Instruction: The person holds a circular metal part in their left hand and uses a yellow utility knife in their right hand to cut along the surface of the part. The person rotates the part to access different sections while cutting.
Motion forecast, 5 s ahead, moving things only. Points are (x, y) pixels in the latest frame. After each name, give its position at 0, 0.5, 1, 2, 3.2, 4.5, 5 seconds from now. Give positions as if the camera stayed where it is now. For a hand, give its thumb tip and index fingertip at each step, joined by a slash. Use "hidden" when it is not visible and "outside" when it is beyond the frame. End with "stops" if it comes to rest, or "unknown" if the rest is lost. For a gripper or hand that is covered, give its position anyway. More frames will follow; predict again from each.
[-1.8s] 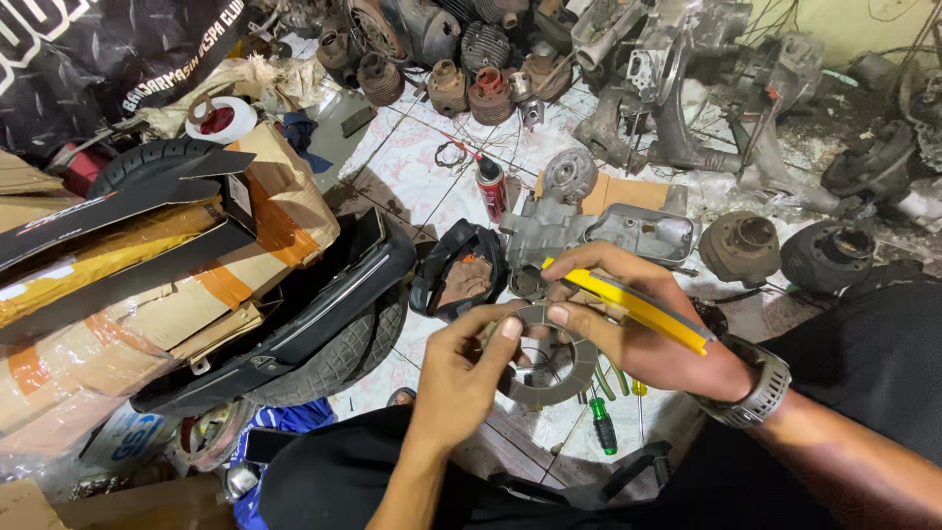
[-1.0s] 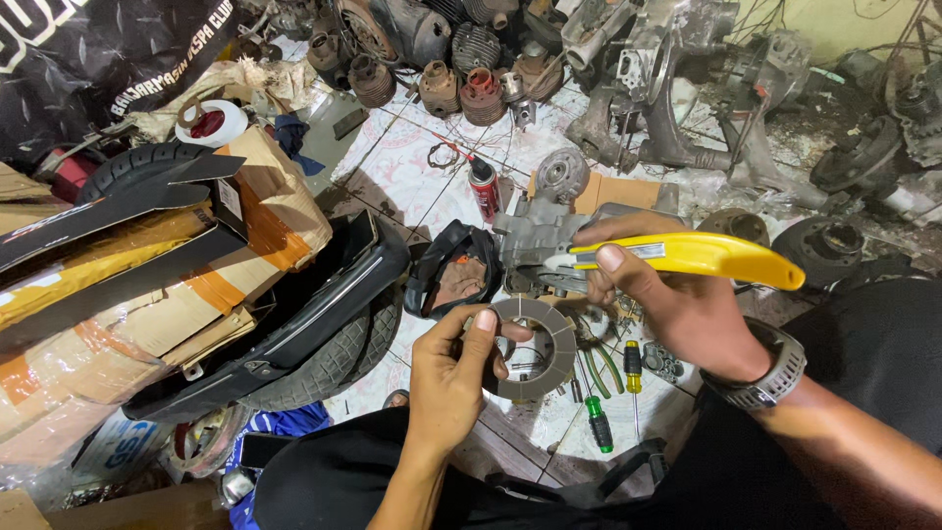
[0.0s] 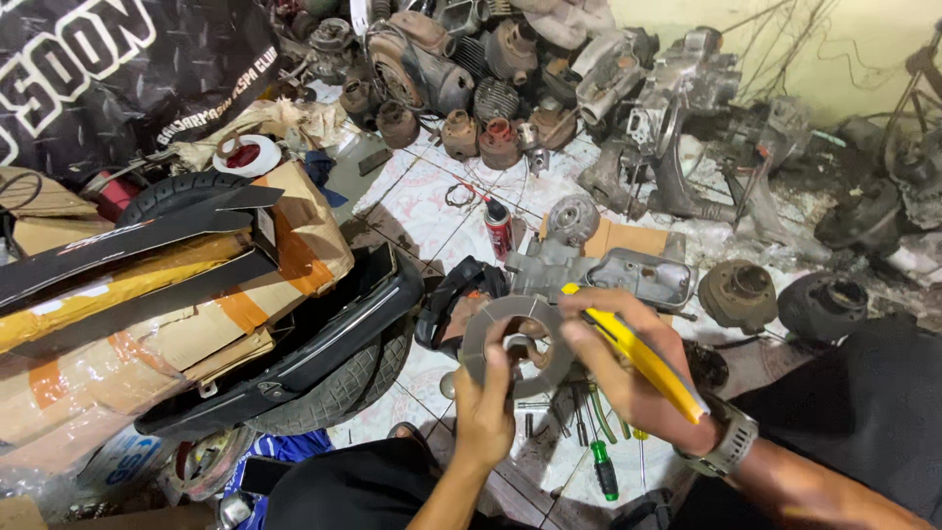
gray ring-shaped clutch plate: (517, 346) (463, 351) (456, 354) (454, 362) (457, 364) (465, 363) (448, 360)
yellow utility knife: (636, 353) (667, 306) (591, 425) (545, 463) (543, 473) (548, 475) (608, 448)
left hand: (494, 349)/(516, 318) (390, 347)/(449, 277) (382, 344)/(460, 286) (398, 343)/(447, 293) (404, 343)/(449, 321) (413, 342)/(460, 319) (390, 340)/(439, 314)
right hand: (573, 328)/(563, 305) (637, 293)/(583, 284) (520, 405)/(521, 376) (503, 428)/(504, 412) (505, 426)/(503, 408) (509, 435)/(513, 421) (537, 397)/(539, 396)

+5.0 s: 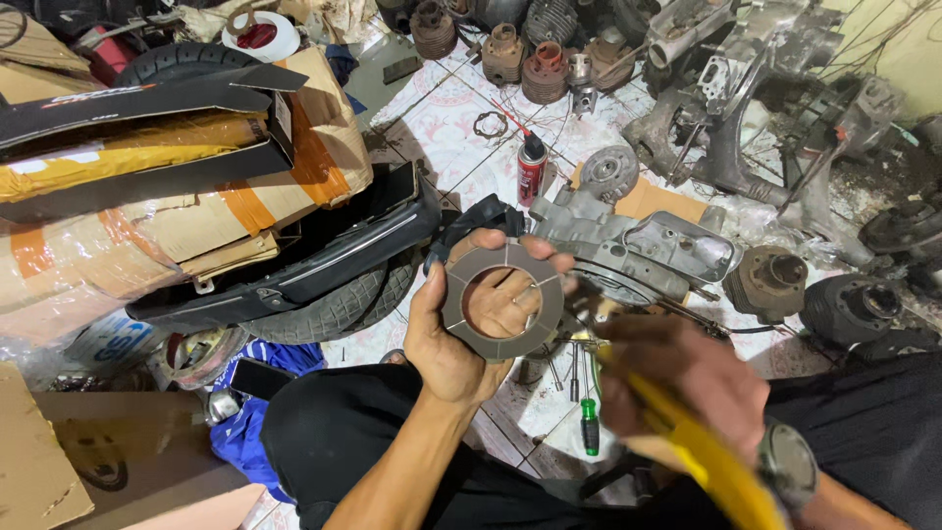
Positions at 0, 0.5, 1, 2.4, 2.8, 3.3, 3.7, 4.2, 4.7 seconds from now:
gray ring-shaped clutch plate: (502, 302) (525, 321) (588, 321) (575, 335) (575, 339) (574, 353) (564, 349) (552, 337) (548, 331)
yellow utility knife: (689, 436) (677, 351) (747, 323) (750, 357) (754, 349) (743, 365) (720, 375) (635, 400) (600, 390)
left hand: (437, 267)/(500, 247) (456, 360)/(483, 296) (524, 313)/(544, 256) (533, 298)/(568, 303) (531, 306)/(549, 325) (528, 329)/(540, 330) (505, 307)/(523, 346) (493, 315)/(511, 321) (491, 317)/(513, 318)
right hand: (605, 362)/(609, 362) (572, 339)/(598, 298) (634, 308)/(639, 278) (661, 301)/(666, 281) (656, 293)/(660, 278) (649, 314)/(658, 292) (636, 332)/(645, 303) (570, 354)/(590, 326) (554, 348)/(573, 325)

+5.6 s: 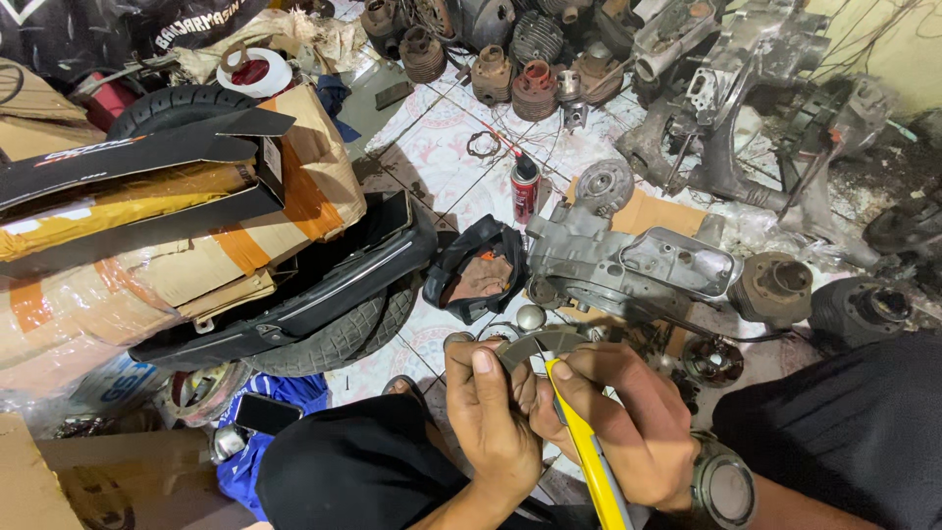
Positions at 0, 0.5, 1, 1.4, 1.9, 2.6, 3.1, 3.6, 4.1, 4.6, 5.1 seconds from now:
gray ring-shaped clutch plate: (543, 377) (547, 379) (547, 379) (550, 378) (550, 378) (541, 371) (564, 381) (559, 405) (548, 407) stops
yellow utility knife: (587, 446) (591, 456) (592, 458) (596, 460) (602, 464) (668, 379) (683, 392) (714, 452) (648, 455) stops
left hand: (480, 359)/(503, 364) (481, 357)/(505, 365) (483, 357)/(504, 368) (487, 355)/(505, 367) (486, 357)/(502, 371) (464, 349)/(487, 358) (499, 354)/(520, 373) (506, 371)/(517, 379) stops
right hand: (541, 391)/(553, 367) (548, 403)/(557, 374) (549, 403)/(561, 384) (549, 403)/(561, 380) (555, 399)/(565, 383) (601, 316)/(593, 292) (591, 334)/(587, 320) (665, 434)/(658, 360) (573, 409)/(589, 381) (576, 403)/(591, 381) (580, 402)/(592, 385)

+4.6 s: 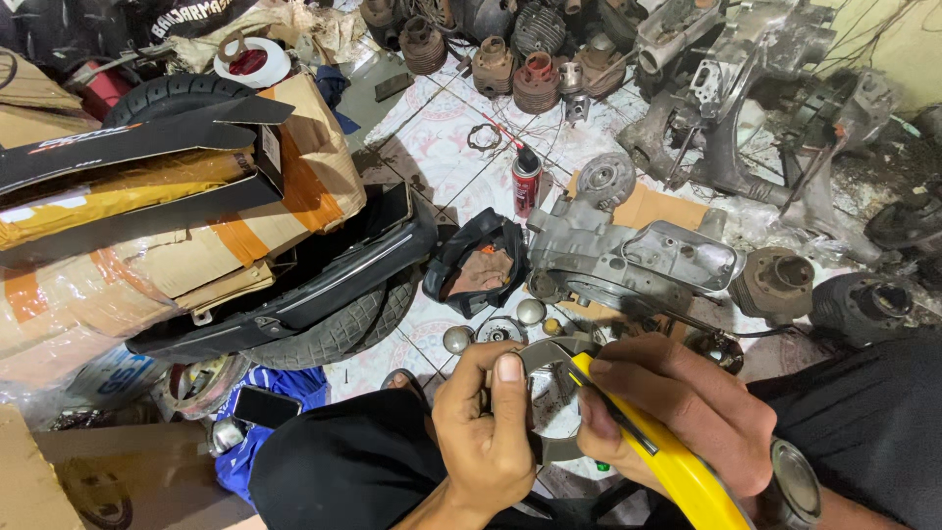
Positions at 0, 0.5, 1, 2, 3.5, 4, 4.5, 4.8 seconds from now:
yellow utility knife: (658, 443) (656, 444) (652, 451) (664, 458) (679, 447) (676, 448) (668, 449) (667, 452)
right hand: (585, 393)/(600, 371) (589, 393)/(601, 375) (583, 402)/(598, 383) (591, 406)/(606, 389) (594, 396)/(608, 369) (590, 394)/(606, 372) stops

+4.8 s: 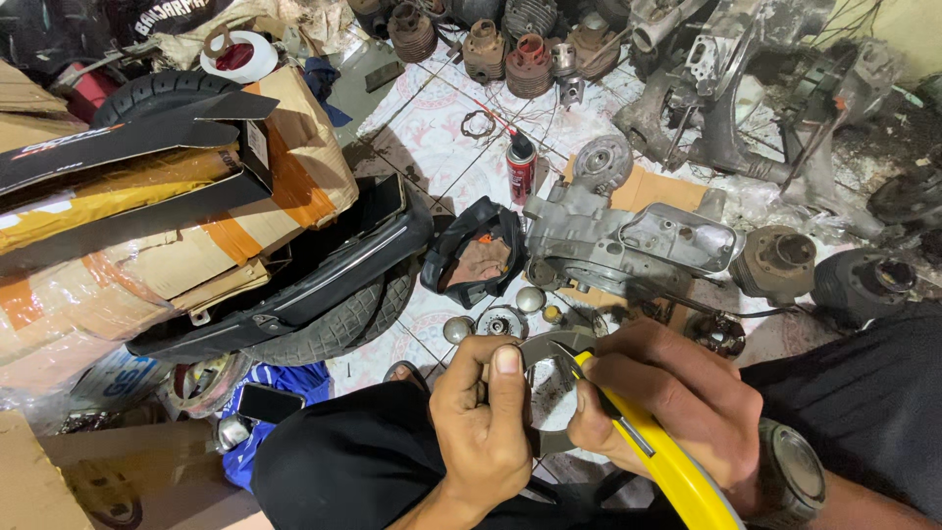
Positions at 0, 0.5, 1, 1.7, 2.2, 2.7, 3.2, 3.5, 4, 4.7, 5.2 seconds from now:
yellow utility knife: (656, 442) (657, 445) (667, 448) (679, 430) (668, 438) (673, 443) (684, 447) (707, 450) (671, 436) (659, 441) (654, 441)

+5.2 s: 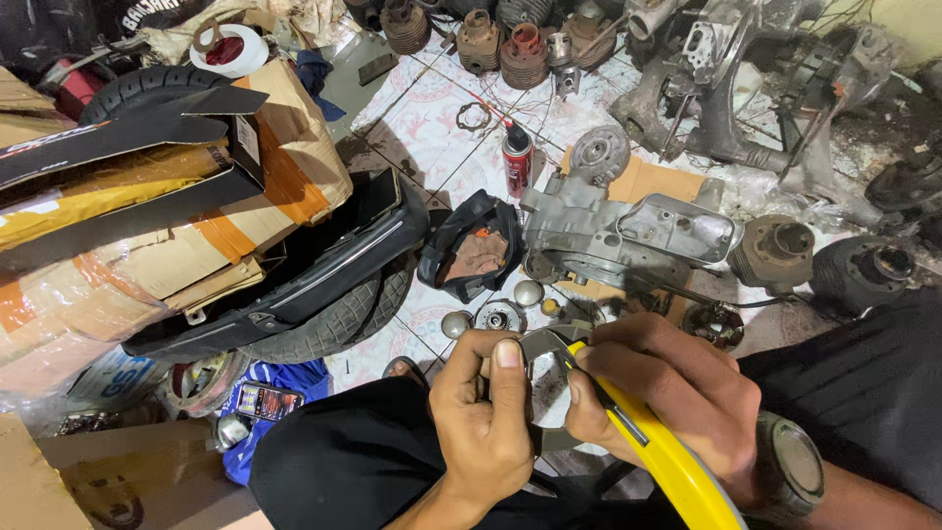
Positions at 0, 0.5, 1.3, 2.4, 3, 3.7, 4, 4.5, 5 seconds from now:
yellow utility knife: (653, 437) (646, 444) (656, 450) (683, 438) (685, 442) (694, 449) (703, 449) (715, 434) (711, 434)
right hand: (570, 378)/(589, 361) (569, 382)/(588, 369) (576, 391)/(587, 377) (581, 377)/(601, 359) (589, 370)/(600, 364) (593, 381)/(601, 373) (588, 382)/(606, 372) (595, 376)/(611, 359) (593, 379)/(604, 363)

